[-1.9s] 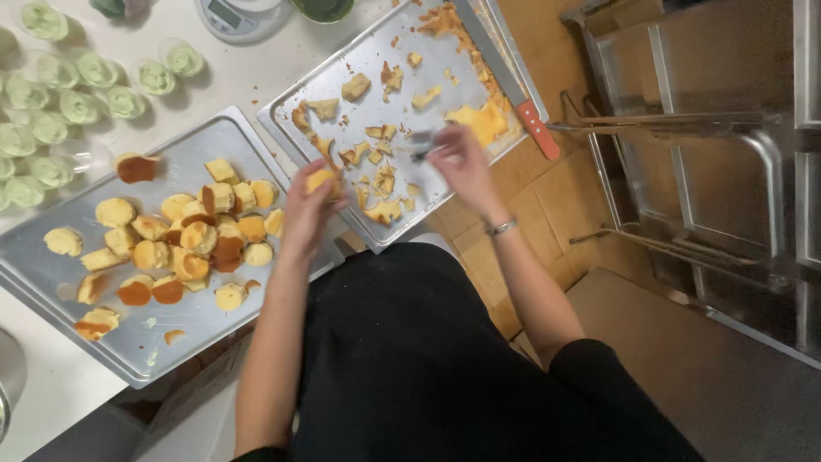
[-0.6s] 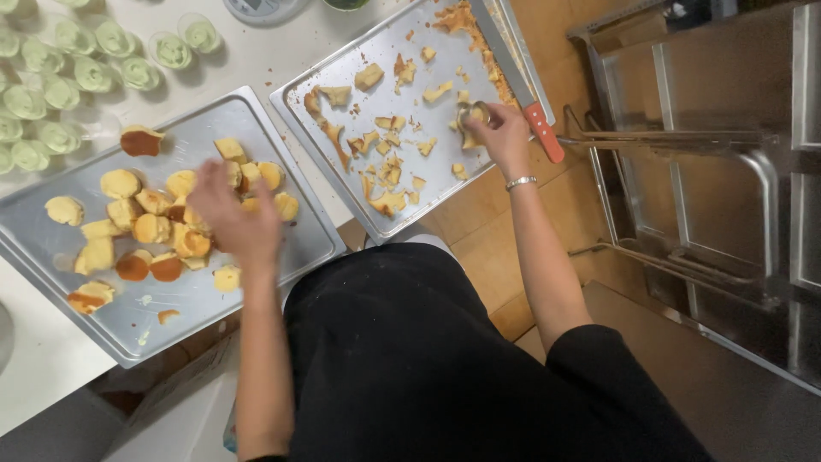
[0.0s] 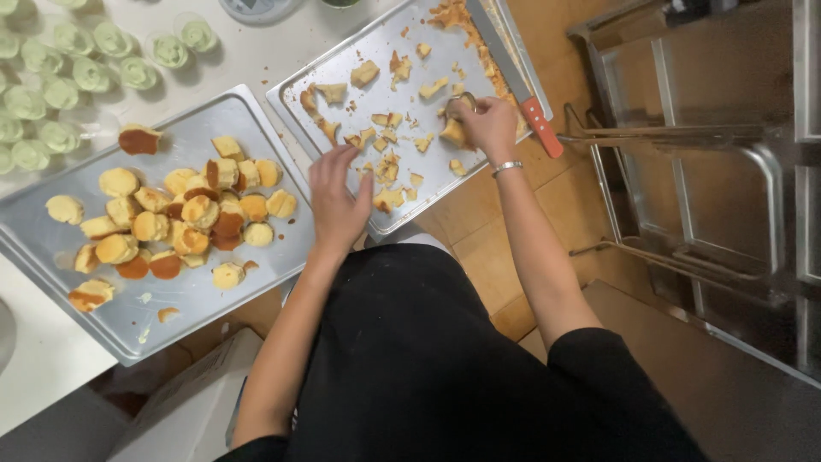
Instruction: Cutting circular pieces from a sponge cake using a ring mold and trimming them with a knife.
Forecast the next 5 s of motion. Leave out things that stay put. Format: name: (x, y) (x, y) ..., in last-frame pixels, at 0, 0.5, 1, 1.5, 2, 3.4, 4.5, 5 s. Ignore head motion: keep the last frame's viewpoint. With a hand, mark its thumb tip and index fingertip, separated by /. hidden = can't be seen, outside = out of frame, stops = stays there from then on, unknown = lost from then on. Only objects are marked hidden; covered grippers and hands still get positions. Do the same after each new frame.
metal ring mold: (462, 105) (481, 113) (474, 115) (469, 113) (484, 115) (529, 140) (485, 117) (487, 116)
sponge cake slab remnant: (454, 132) (457, 124) (455, 131) (453, 121) (444, 117) (479, 123) (469, 127) (467, 128)
pale cake round: hidden hidden (451, 130) (366, 137) (272, 145) hidden hidden hidden
left hand: (369, 176)/(355, 149) (466, 143)/(448, 102) (462, 138)/(452, 116) (460, 116)/(450, 96) (280, 152)/(265, 134) (460, 140)/(471, 122) (463, 132)/(456, 123) (470, 133)/(458, 124)
right hand: (456, 105)/(474, 122) (496, 109)/(484, 110) (482, 122)/(475, 114) (470, 128)/(471, 121) (480, 133)/(496, 98) (519, 154)/(541, 127) (480, 131)/(487, 98) (482, 133)/(488, 95)

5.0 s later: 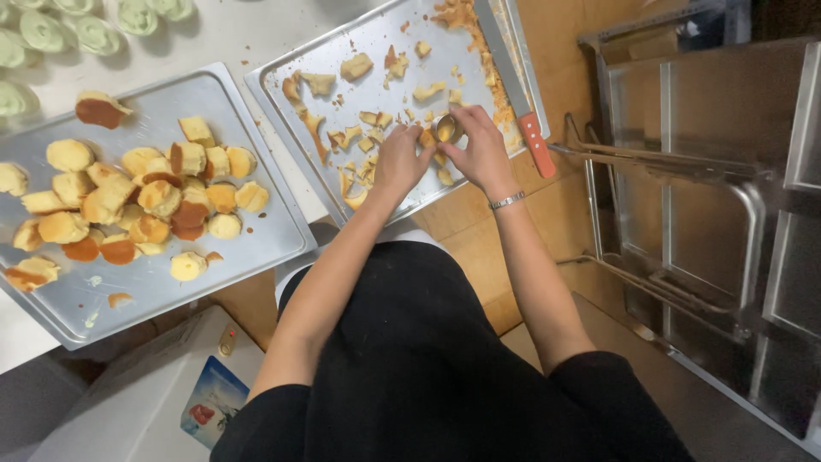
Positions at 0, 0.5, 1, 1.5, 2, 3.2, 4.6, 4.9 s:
metal ring mold: (448, 130) (450, 126) (446, 135) (444, 135) (441, 129) (483, 116) (457, 79) (457, 79)
metal tray of cake rounds: (135, 203) (135, 203) (135, 203) (135, 203) (135, 203) (135, 203) (84, 220) (55, 241)
sponge cake slab remnant: (428, 139) (433, 137) (437, 137) (438, 137) (435, 131) (452, 140) hidden hidden
brown-topped cake round: (445, 132) (451, 130) (454, 142) (453, 144) (446, 138) (414, 150) hidden hidden
left hand: (431, 144)/(420, 133) (436, 145)/(426, 130) (433, 143)/(431, 128) (428, 141)/(431, 129) (421, 141)/(424, 127) (424, 158)/(406, 132) outside outside
right hand: (441, 147)/(450, 108) (449, 144)/(456, 107) (455, 158)/(457, 122) (457, 161)/(451, 124) (442, 156)/(451, 120) (472, 142)/(488, 126) (163, 273)/(143, 247) (125, 271)/(109, 275)

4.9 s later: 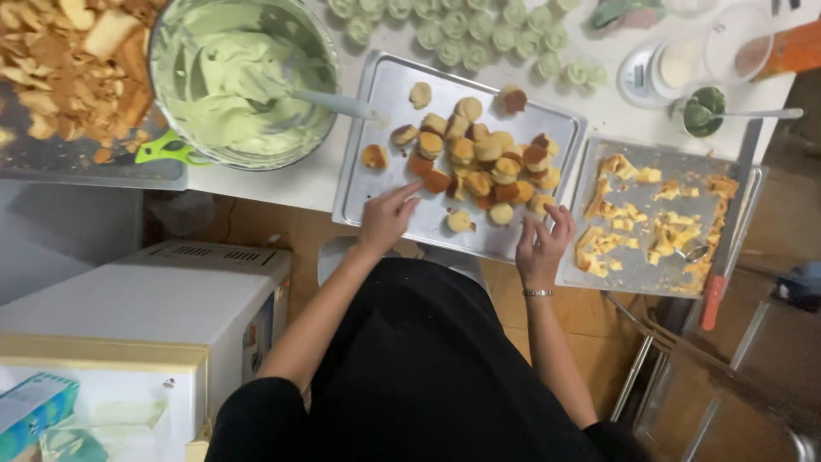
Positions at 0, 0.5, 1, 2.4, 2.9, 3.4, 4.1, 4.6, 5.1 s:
black-handled knife: hidden hidden hidden (485, 153) (693, 256) (698, 251) (768, 286) (781, 304) (787, 304)
thick cake round: hidden hidden hidden hidden hidden (662, 183) (766, 250) (782, 269) (786, 272)
left hand: (417, 200)/(420, 182) (512, 215)/(511, 167) (530, 256)/(554, 214) (454, 148)/(477, 130) (609, 159)/(635, 135) (665, 193)/(661, 169) (769, 259)/(767, 236) (785, 278)/(782, 256) (790, 280)/(788, 261)
right hand: (528, 221)/(531, 217) (682, 214)/(633, 156) (540, 176)/(485, 163) (488, 190)/(525, 133) (689, 276)/(666, 269) (698, 271)/(679, 255) (766, 311)/(778, 294) (779, 329)/(792, 312) (784, 330)/(800, 314)

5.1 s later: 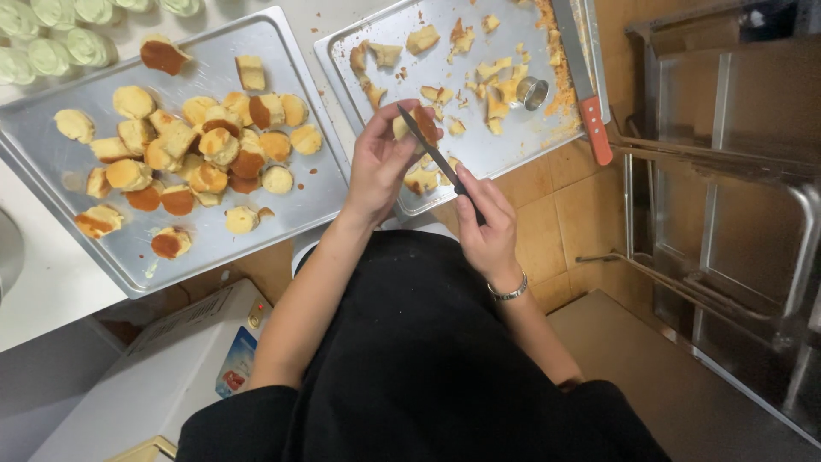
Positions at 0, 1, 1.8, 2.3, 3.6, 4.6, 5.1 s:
black-handled knife: (441, 163) (462, 151) (477, 158) (487, 138) (480, 172) (470, 170) (462, 163)
thick cake round: (413, 126) (437, 140) (439, 137) (440, 139) (451, 120) (456, 130) (447, 117)
left hand: (415, 138)/(416, 106) (445, 149)/(449, 118) (454, 145)/(459, 115) (451, 136)/(458, 111) (454, 141)/(453, 99) (452, 150)/(450, 112) (441, 140)/(439, 100)
right hand: (458, 195)/(460, 166) (475, 187)/(479, 158) (489, 190)/(491, 163) (500, 166)/(487, 152) (487, 194)/(487, 168) (471, 184)/(473, 156) (471, 190)/(471, 163)

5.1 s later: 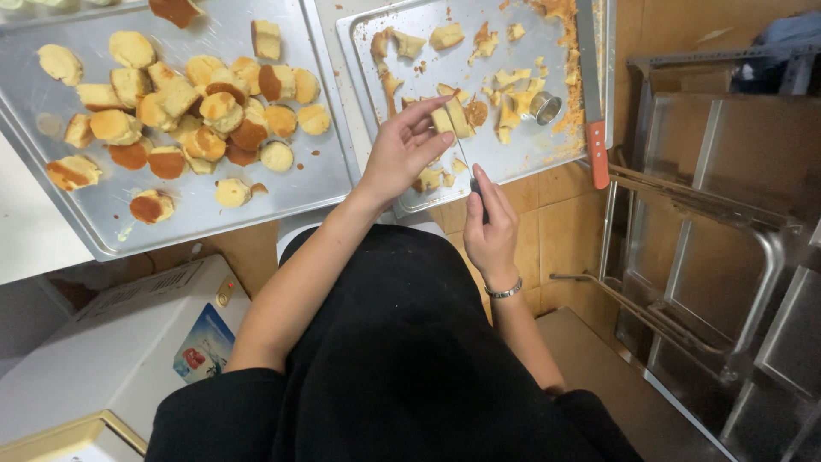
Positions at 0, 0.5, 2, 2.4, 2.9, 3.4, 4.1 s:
black-handled knife: (467, 164) (372, 160) (150, 188) (118, 193) (373, 156) (466, 184) (449, 198)
thick cake round: (450, 119) (358, 126) hidden (132, 227) stops
cake round with patchy crust: (73, 172) (73, 172) (17, 204) (47, 174) (326, 115) (448, 141) (423, 145)
left hand: (451, 138)/(453, 99) (339, 146)/(337, 110) (28, 205)/outside (10, 190)/outside (289, 113)/(302, 109) (434, 135)/(457, 117) (422, 161)/(421, 122)
right hand: (472, 193)/(476, 166) (377, 177)/(370, 148) (176, 208)/(179, 193) (160, 219)/(135, 191) (388, 198)/(381, 171) (470, 224)/(477, 196) (460, 226)/(455, 199)

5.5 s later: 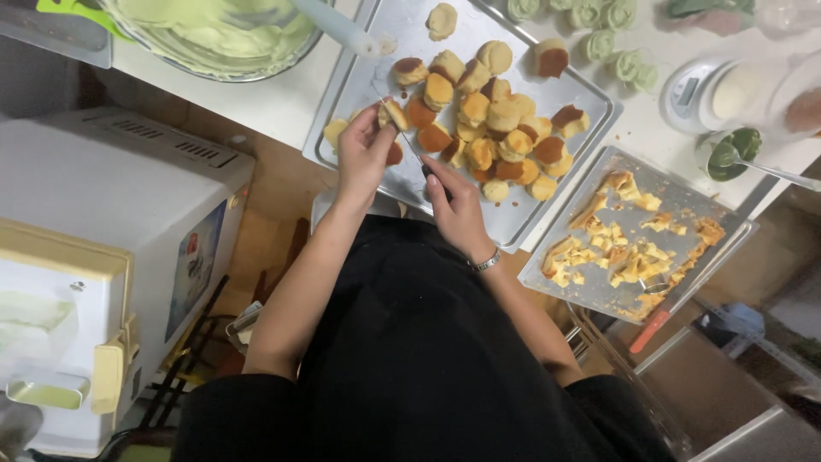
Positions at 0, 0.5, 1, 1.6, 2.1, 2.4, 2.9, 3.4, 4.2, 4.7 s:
black-handled knife: (418, 158) (406, 148) (398, 127) (396, 134) (484, 149) (562, 199) (656, 307) (667, 336) stops
cake round with patchy crust: (393, 115) (379, 109) (384, 109) (384, 110) (391, 99) (395, 91) stops
small brown-topped cake round: (409, 71) (409, 71) (409, 71) (409, 71) (412, 62) (507, 110) (631, 247) (632, 269) (630, 265) (633, 261)
left hand: (392, 125)/(393, 99) (375, 111)/(380, 93) (386, 117)/(389, 100) (378, 115)/(384, 102) (432, 77)/(414, 56) (543, 140)/(546, 100) (672, 288)/(688, 260) (678, 299)/(693, 285) (677, 300)/(687, 285) (682, 295)/(694, 281)
right hand: (430, 177)/(425, 157) (419, 172)/(412, 152) (417, 161)/(412, 143) (414, 165)/(408, 149) (493, 185)/(486, 167) (560, 229)/(562, 206) (643, 332)/(656, 314) (654, 356)/(668, 342) stops

